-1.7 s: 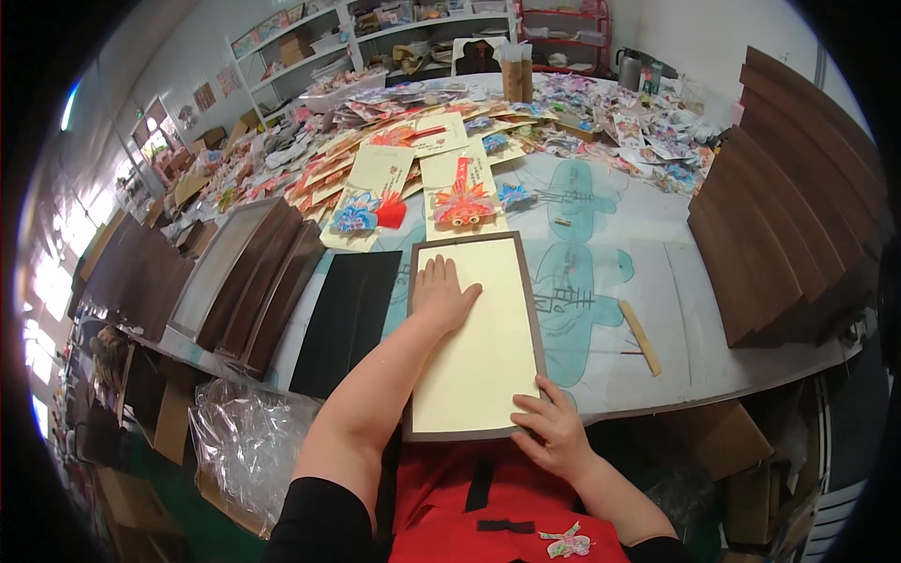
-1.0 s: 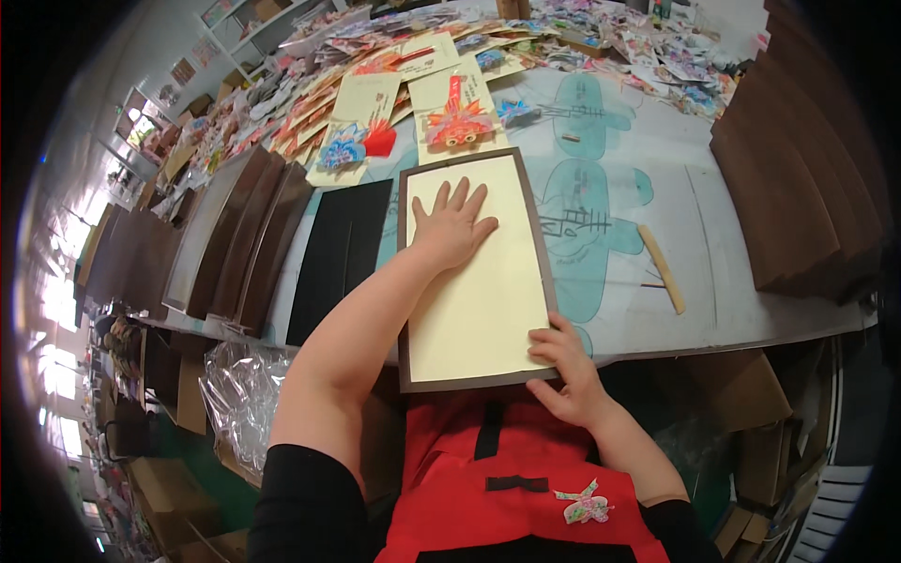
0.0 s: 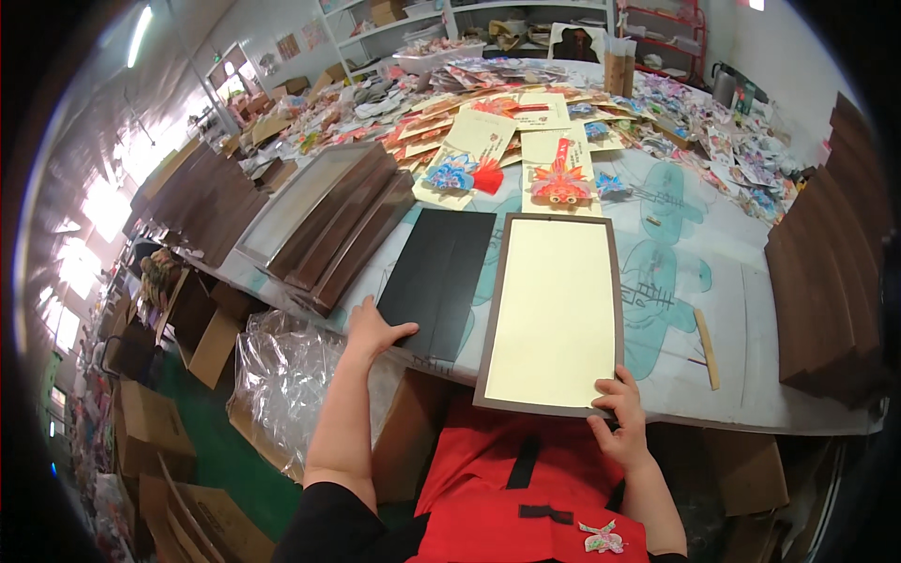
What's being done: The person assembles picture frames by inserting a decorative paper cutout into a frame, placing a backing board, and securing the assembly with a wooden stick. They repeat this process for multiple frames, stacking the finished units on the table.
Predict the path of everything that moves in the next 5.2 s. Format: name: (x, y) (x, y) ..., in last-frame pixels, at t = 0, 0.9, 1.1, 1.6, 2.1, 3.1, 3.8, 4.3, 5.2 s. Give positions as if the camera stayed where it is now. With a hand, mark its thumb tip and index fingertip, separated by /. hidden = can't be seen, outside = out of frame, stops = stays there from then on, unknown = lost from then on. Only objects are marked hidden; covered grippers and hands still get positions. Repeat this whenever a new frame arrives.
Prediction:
black backing board: (436, 281) (542, 302) (555, 307) (557, 309) (561, 306) (556, 305) (560, 305) (557, 306) (549, 308)
flat wooden stick: (707, 348) (707, 348) (707, 348) (707, 348) (707, 348) (624, 225) hidden hidden hidden
left hand: (409, 326)/(374, 301) (477, 330)/(487, 329) (497, 343)/(492, 311) (502, 344)/(497, 307) (547, 373)/(551, 328) (574, 425)/(586, 363) (575, 424)/(591, 362) stops
right hand: (588, 418)/(598, 405) (586, 419)/(607, 384) (586, 424)/(611, 381) (585, 420)/(607, 382) (601, 412)/(613, 381) (631, 232)/(624, 215) (573, 234)/(569, 221) (559, 239)/(552, 226) (538, 259)/(526, 250)

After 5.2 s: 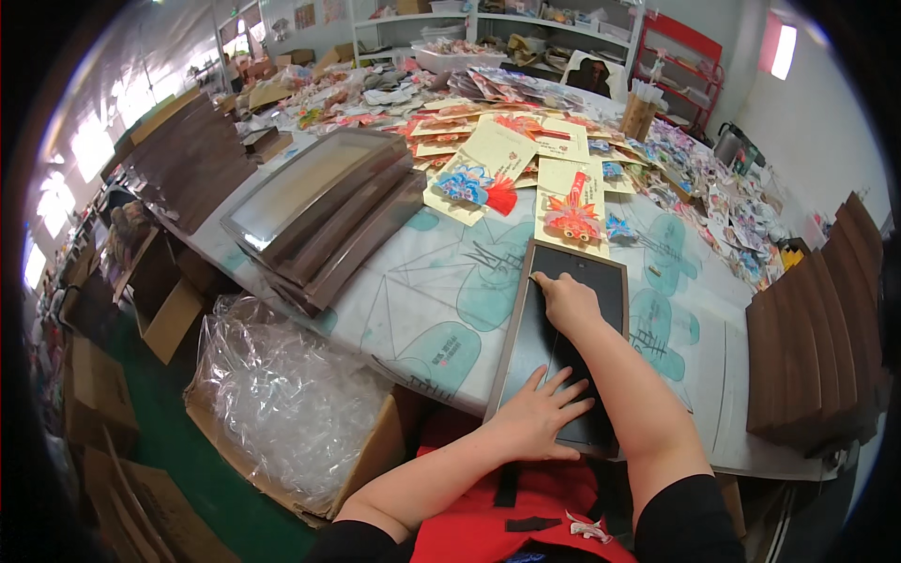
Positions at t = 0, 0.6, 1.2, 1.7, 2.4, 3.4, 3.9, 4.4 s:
brown wooden picture frame: (560, 345) (564, 340) (568, 337) (580, 348) (572, 350) (580, 355) (585, 355) (584, 347)
black backing board: (558, 345) (566, 333) (568, 331) (580, 348) (572, 350) (580, 355) (585, 355) (584, 347)
flat wooden stick: hidden (519, 373) (519, 382) (658, 358) (622, 320) (612, 383) (644, 386) hidden
left hand: (575, 453)/(589, 398) (547, 449)/(554, 429) (550, 450)/(557, 427) (531, 398)/(522, 349) (535, 404)/(533, 359) (532, 400)/(534, 358) (532, 399)/(536, 359) (542, 399)/(545, 362)
right hand: (548, 292)/(537, 281) (534, 382)/(519, 368) (540, 387)/(522, 371) (652, 336)/(647, 323) (613, 335)/(621, 321) (610, 403)/(612, 381) (646, 391)/(644, 381) (638, 404)/(641, 374)

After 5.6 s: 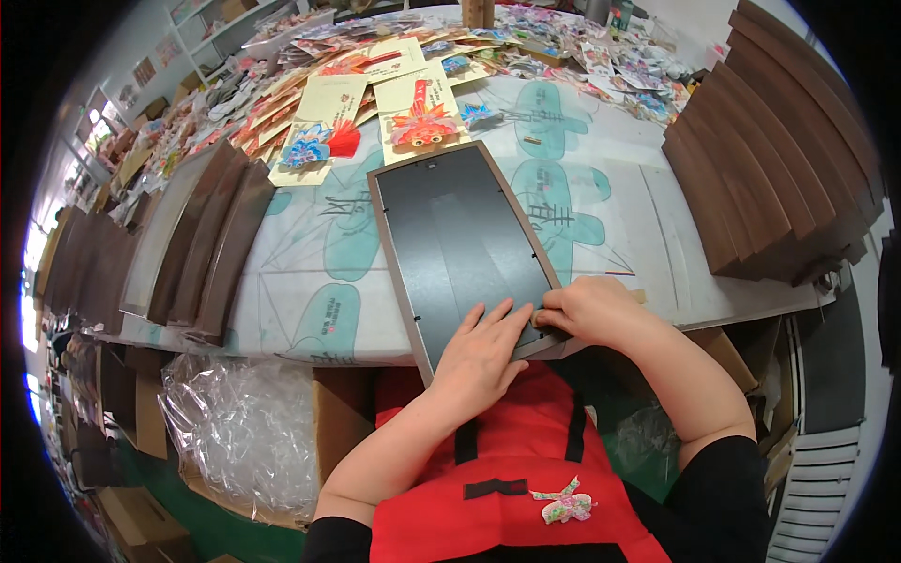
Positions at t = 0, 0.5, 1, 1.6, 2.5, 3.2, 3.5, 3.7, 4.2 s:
flat wooden stick: (598, 304) (624, 253) stops
left hand: (522, 365)/(529, 308) (417, 311)/(391, 276) (421, 323)/(396, 275) (422, 318)/(397, 275) (422, 318)/(396, 278) (409, 296)/(390, 268) (387, 219)/(380, 199) (387, 217)/(374, 199) (412, 173)/(405, 173)
right hand: (542, 320)/(560, 317) (546, 250)/(547, 226) (534, 256)/(529, 231) (546, 302)/(540, 251) (526, 230)/(530, 202) (502, 196)/(501, 182) stops

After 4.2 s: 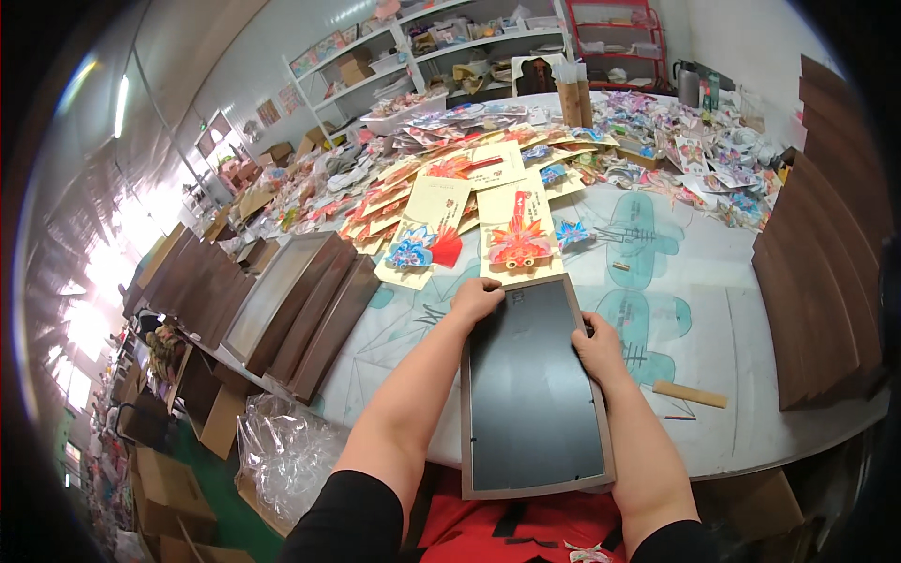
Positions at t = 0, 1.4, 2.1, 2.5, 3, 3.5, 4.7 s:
brown wooden picture frame: (535, 387) (531, 383) (514, 394) (527, 386) (613, 345) (638, 339) (496, 318)
cream card with red paper goldfish: hidden hidden hidden hidden (609, 356) (630, 339) (496, 318)
left hand: (502, 293)/(497, 290) (474, 476)/(475, 463) (502, 470)/(505, 460) (534, 505)/(550, 465) (475, 409)/(460, 384) (473, 418)/(461, 396) (381, 320)/(280, 269)
right hand: (577, 332)/(579, 315) (582, 327)/(583, 313) (566, 504)/(562, 468) (571, 489)/(616, 445) (639, 449)/(676, 423) (655, 444)/(691, 403) (621, 467)/(605, 409)

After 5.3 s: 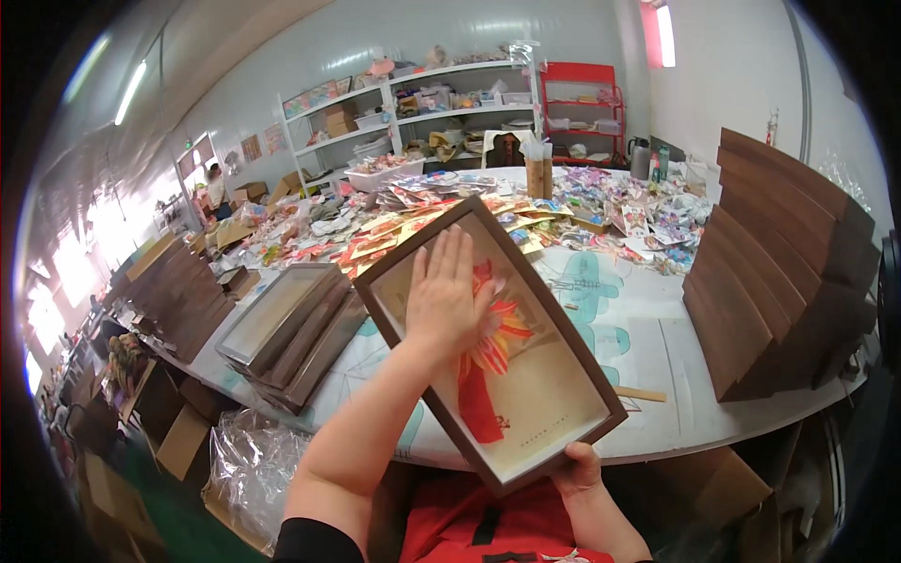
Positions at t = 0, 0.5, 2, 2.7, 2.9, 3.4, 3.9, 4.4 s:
brown wooden picture frame: (490, 345) (504, 345) (650, 297) (834, 125) (824, 145) (810, 154) (747, 148) (684, 162)
cream card with red paper goldfish: (490, 345) (506, 344) (622, 296) hidden hidden hidden hidden hidden
left hand: (498, 298)/(477, 245) (503, 332)/(471, 275) (534, 451)/(544, 419) (497, 433)/(501, 417) (497, 435)/(501, 420) (498, 437)/(503, 423) (496, 432)/(499, 418) (280, 375)/(248, 353)
right hand: (569, 447)/(559, 406) (573, 446)/(567, 405) (704, 404)/(699, 371) unknown

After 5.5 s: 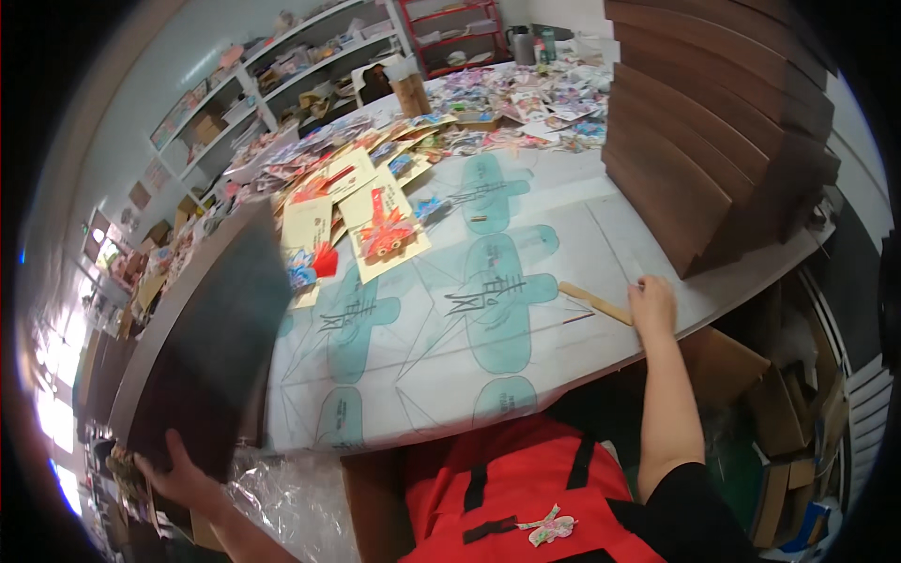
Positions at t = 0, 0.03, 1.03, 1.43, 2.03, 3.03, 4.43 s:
plastic-wrapped brown picture frame: (204, 345) (219, 341) (429, 356) (428, 354) (419, 357) (419, 357) (425, 352)
long thin metal blade: (615, 253) (615, 253) (617, 269) (618, 261) (447, 348) (459, 326) (577, 282)
left hand: (168, 425)/(145, 424) (171, 427)/(151, 424) (352, 400)/(331, 375) (378, 411)/(365, 391) (386, 407)/(370, 389) (387, 408)/(371, 390) (422, 395)/(407, 371)
right hand: (633, 290)/(637, 284) (639, 289)/(643, 283) (655, 290)/(657, 289) (655, 272)/(660, 277) (436, 386)/(428, 388) (435, 394)/(430, 394) (494, 388)/(487, 373)

